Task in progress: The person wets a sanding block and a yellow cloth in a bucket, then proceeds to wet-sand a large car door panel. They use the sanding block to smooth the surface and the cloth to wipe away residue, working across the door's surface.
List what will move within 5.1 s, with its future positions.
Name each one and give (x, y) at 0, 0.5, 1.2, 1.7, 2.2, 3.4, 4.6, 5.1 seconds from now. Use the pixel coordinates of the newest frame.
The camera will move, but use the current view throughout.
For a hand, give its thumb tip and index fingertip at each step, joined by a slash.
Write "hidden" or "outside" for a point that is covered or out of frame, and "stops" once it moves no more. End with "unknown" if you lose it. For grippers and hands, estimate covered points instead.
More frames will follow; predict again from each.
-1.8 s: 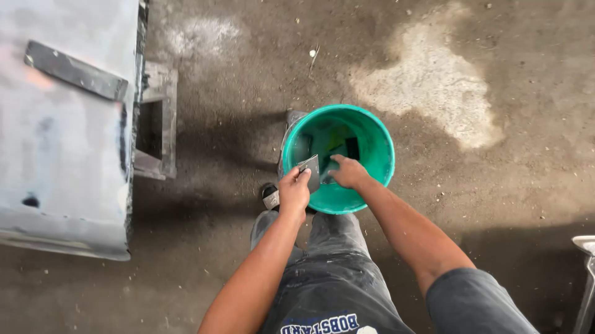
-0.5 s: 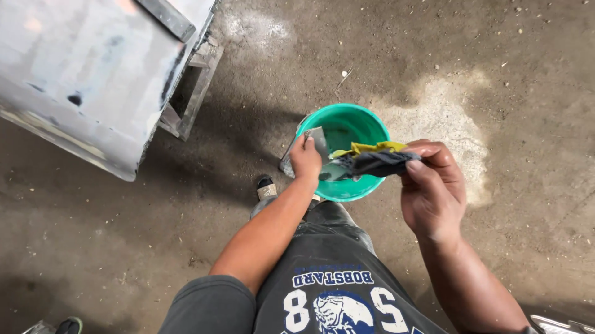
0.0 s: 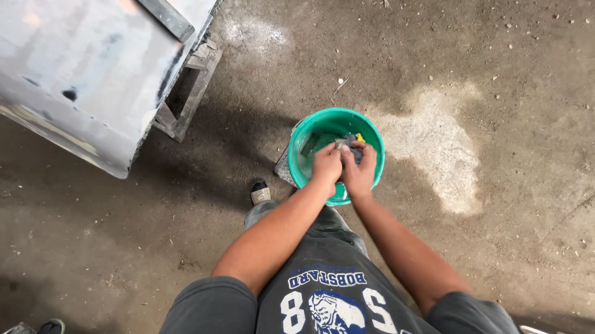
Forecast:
dark sanding block: (339, 145) (300, 134) (288, 135) (326, 100) (335, 99) (307, 59) (213, 3) outside
yellow and black cloth: (352, 147) (321, 148) (320, 107) (335, 104) (350, 101) (338, 42) outside outside
left hand: (341, 148)/(348, 143) (300, 139)/(300, 131) (289, 135)/(287, 131) (327, 101)/(330, 97) (338, 104)/(333, 95) (304, 62)/(306, 52) (207, 1)/outside outside
right hand: (345, 149)/(355, 146) (326, 136)/(330, 135) (365, 99)/(365, 83) (339, 98)/(341, 94) (348, 100)/(354, 91) (360, 29)/(367, 15) outside outside

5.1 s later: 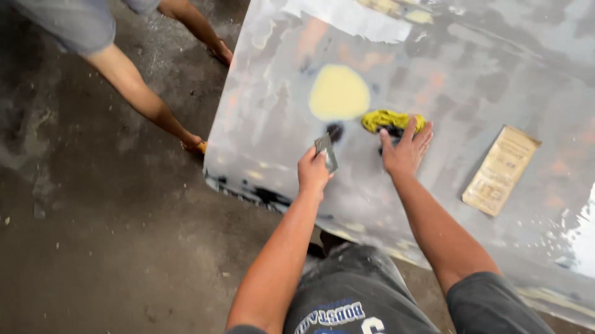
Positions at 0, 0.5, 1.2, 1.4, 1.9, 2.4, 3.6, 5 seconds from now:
dark sanding block: (326, 153) (300, 131) (311, 100) (323, 83) outside outside outside outside
yellow and black cloth: (392, 124) (326, 107) (311, 130) (348, 110) (331, 37) outside outside outside
left hand: (323, 153)/(325, 143) (295, 130)/(299, 126) (307, 98)/(315, 95) (318, 82)/(324, 82) outside outside outside outside
right hand: (384, 138)/(415, 121) (314, 116)/(331, 88) (309, 144)/(317, 119) (337, 118)/(358, 100) (321, 49)/(342, 24) outside outside outside

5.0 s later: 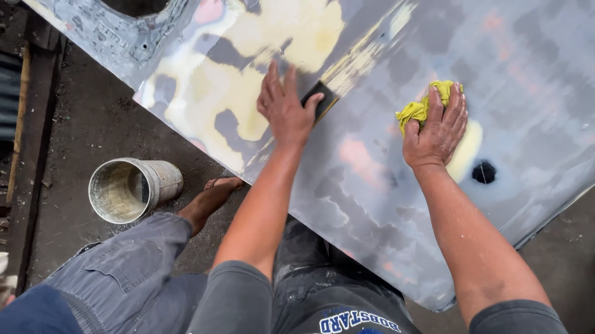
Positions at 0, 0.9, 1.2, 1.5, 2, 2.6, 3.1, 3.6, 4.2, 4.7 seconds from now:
dark sanding block: (318, 100) (312, 124) (302, 132) (330, 95) (321, 97) (335, 99) (346, 80) (327, 112) (345, 95) (345, 95)
yellow and black cloth: (428, 107) (411, 105) (411, 103) (408, 102) (407, 103) (409, 102) (408, 104) (404, 107) (345, 155) (263, 95)
left hand: (321, 101)/(290, 73) (318, 117)/(266, 80) (310, 127)/(260, 92) (335, 91)/(290, 52) (328, 92)/(286, 60) (343, 94)/(302, 49) (356, 72)/(319, 27) (334, 107)/(302, 65) (265, 154)/(273, 124) (224, 107)/(231, 78)
right hand: (416, 122)/(434, 88) (397, 123)/(412, 87) (397, 122)/(412, 87) (394, 122)/(410, 86) (394, 122)/(409, 86) (394, 121)/(410, 85) (393, 121)/(409, 85) (391, 125)/(405, 88) (329, 164)/(352, 143) (250, 107)/(273, 83)

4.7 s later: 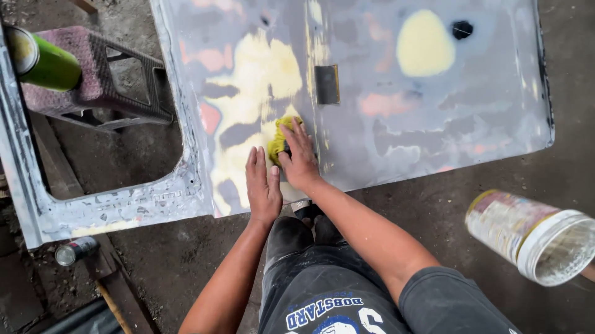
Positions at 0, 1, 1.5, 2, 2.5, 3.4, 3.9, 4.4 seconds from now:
dark sanding block: (326, 84) (311, 125) (312, 132) (308, 145) (311, 162) (309, 103) (315, 119) (321, 156)
yellow and black cloth: (284, 139) (247, 112) (245, 109) (244, 106) (247, 110) (246, 103) stops
left hand: (275, 168)/(261, 147) (274, 128)/(257, 98) (273, 127)/(254, 96) (271, 124)/(255, 92) (272, 128)/(255, 97) (272, 123)/(256, 91) (274, 125)/(257, 92) (277, 122)/(260, 89)
right hand: (284, 154)/(283, 126) (286, 152)/(302, 120) (288, 158)/(302, 126) (288, 174)/(300, 143) (292, 188)/(303, 159) (286, 130)/(300, 102) (292, 144)/(306, 116) (296, 181)/(311, 153)

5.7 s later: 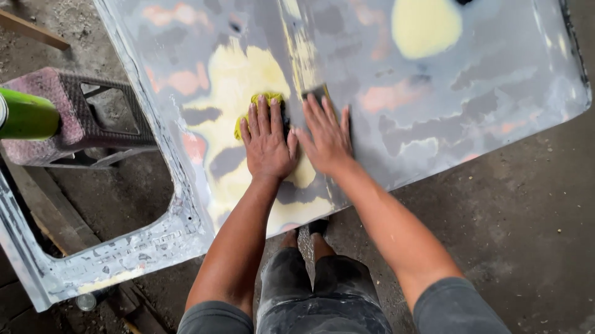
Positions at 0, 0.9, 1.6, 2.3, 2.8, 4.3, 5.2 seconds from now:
dark sanding block: (317, 101) (337, 169) (330, 144) (327, 122) (339, 175) (327, 148) (331, 150)
right hand: (299, 136)/(307, 105) (320, 194)/(326, 163) (310, 172)/(320, 142) (308, 150)/(317, 120) (321, 207)/(329, 176) (320, 175)/(335, 136) (310, 191)/(327, 151)

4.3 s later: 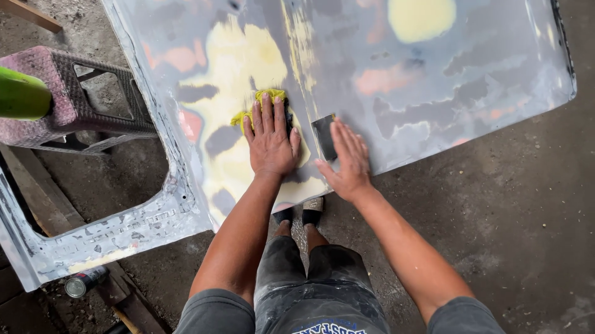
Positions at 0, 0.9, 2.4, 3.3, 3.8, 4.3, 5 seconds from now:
dark sanding block: (326, 136) (330, 139) (329, 106) (322, 115) (320, 86) (323, 71) (334, 127)
yellow and black cloth: (265, 110) (264, 112) (266, 115) (266, 112) (267, 111) (267, 122) (267, 125)
left hand: (294, 130)/(275, 97) (294, 132)/(275, 99) (295, 134)/(275, 102) (294, 133)/(279, 101) (295, 133)/(280, 101) (295, 141)/(276, 110) (295, 144)/(275, 113)
right hand: (320, 163)/(334, 124) (309, 179)/(326, 139) (312, 144)/(326, 108) (311, 153)/(319, 119) (306, 122)/(313, 86) (304, 108)/(314, 74) (316, 158)/(324, 121)

